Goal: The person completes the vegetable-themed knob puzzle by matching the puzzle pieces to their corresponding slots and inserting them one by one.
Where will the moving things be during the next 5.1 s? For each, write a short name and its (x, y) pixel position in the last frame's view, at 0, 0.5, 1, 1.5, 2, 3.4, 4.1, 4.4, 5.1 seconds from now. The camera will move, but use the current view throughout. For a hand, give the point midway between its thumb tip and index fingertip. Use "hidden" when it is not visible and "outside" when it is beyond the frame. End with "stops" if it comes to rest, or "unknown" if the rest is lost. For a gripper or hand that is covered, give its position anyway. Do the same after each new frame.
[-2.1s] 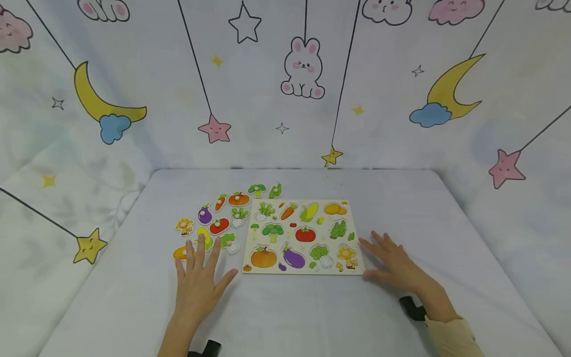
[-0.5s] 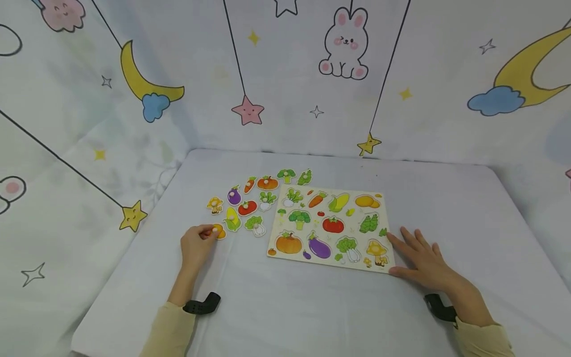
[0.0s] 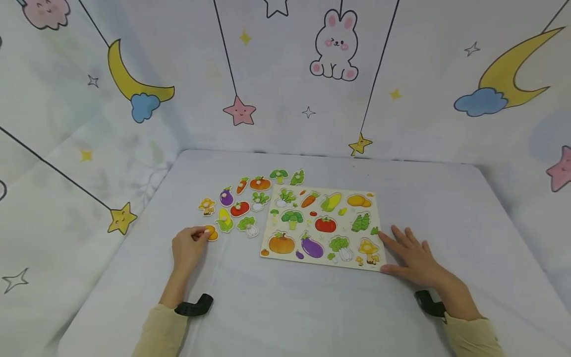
orange-brown potato puzzle piece: (207, 233) (231, 211) (308, 194) (356, 197) (364, 201) stops
left hand: (207, 231) (231, 210) (311, 192) (357, 196) (366, 201) (339, 196) (260, 215) (232, 224) (225, 219)

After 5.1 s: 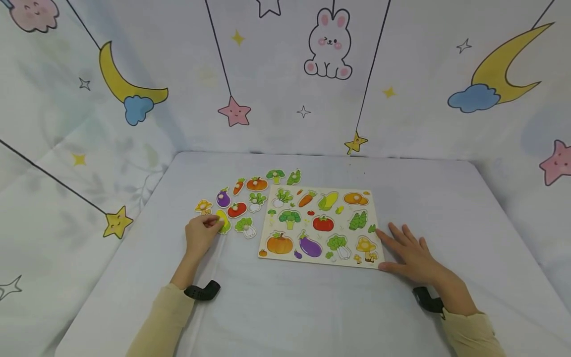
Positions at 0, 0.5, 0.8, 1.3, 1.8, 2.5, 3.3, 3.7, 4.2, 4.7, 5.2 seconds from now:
yellow corn puzzle piece: (222, 221) (222, 222) (222, 217) (276, 200) (324, 196) (332, 200) stops
left hand: (222, 221) (221, 220) (222, 216) (277, 199) (325, 196) (332, 199) (333, 200) (333, 199) (318, 200) (266, 207) (248, 223)

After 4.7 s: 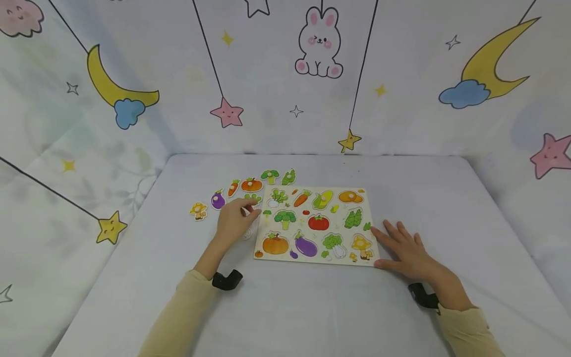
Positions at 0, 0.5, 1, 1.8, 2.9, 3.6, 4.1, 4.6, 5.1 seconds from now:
green and white cabbage puzzle piece: (241, 229) (241, 229) (241, 229) (251, 222) (337, 244) stops
left hand: (260, 208) (243, 224) (242, 229) (253, 224) (340, 243) (340, 245) (341, 246) (309, 215) (234, 195)

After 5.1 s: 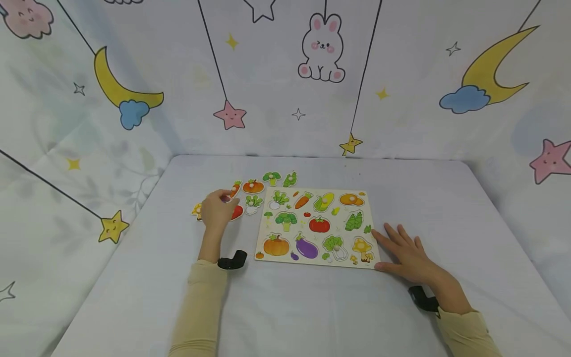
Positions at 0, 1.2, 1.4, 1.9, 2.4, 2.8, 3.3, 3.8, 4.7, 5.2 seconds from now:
red tomato puzzle piece: (234, 212) (233, 211) (234, 207) (279, 209) (312, 219) (319, 221) stops
left hand: (236, 196) (232, 209) (233, 206) (280, 208) (314, 217) (321, 219) (322, 222) (323, 223) (259, 192) (253, 201)

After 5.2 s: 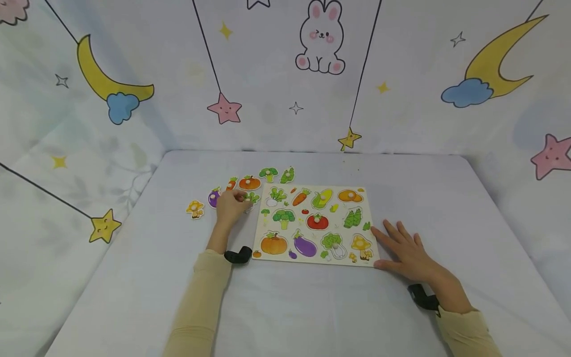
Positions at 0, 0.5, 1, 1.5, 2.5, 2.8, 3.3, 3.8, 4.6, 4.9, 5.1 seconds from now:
white radish puzzle piece with green leaves: (251, 200) (250, 201) (258, 194) (274, 196) stops
yellow-orange mushroom puzzle piece: (194, 208) (194, 208) (194, 208) (194, 208) (194, 208) (194, 208) (194, 208) (194, 208) (196, 209) (197, 207) (208, 201)
left hand: (250, 198) (250, 200) (257, 194) (274, 194) (275, 196) (275, 197) (249, 186) (195, 201) (193, 208) (195, 205) (207, 200)

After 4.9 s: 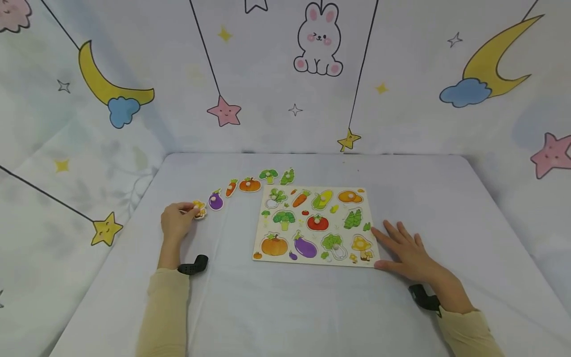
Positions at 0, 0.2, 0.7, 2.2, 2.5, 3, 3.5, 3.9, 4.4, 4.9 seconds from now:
yellow-orange mushroom puzzle piece: (198, 209) (209, 203) (273, 204) (365, 250) (366, 249) (361, 247) stops
purple eggplant puzzle piece: (215, 200) (215, 200) (215, 200) (215, 200) (215, 200) (215, 200) (215, 200) (217, 202) (216, 202) (249, 207)
left hand: (196, 207) (208, 202) (274, 204) (366, 247) (367, 251) (306, 203) (220, 190) (215, 198) (213, 197) (247, 203)

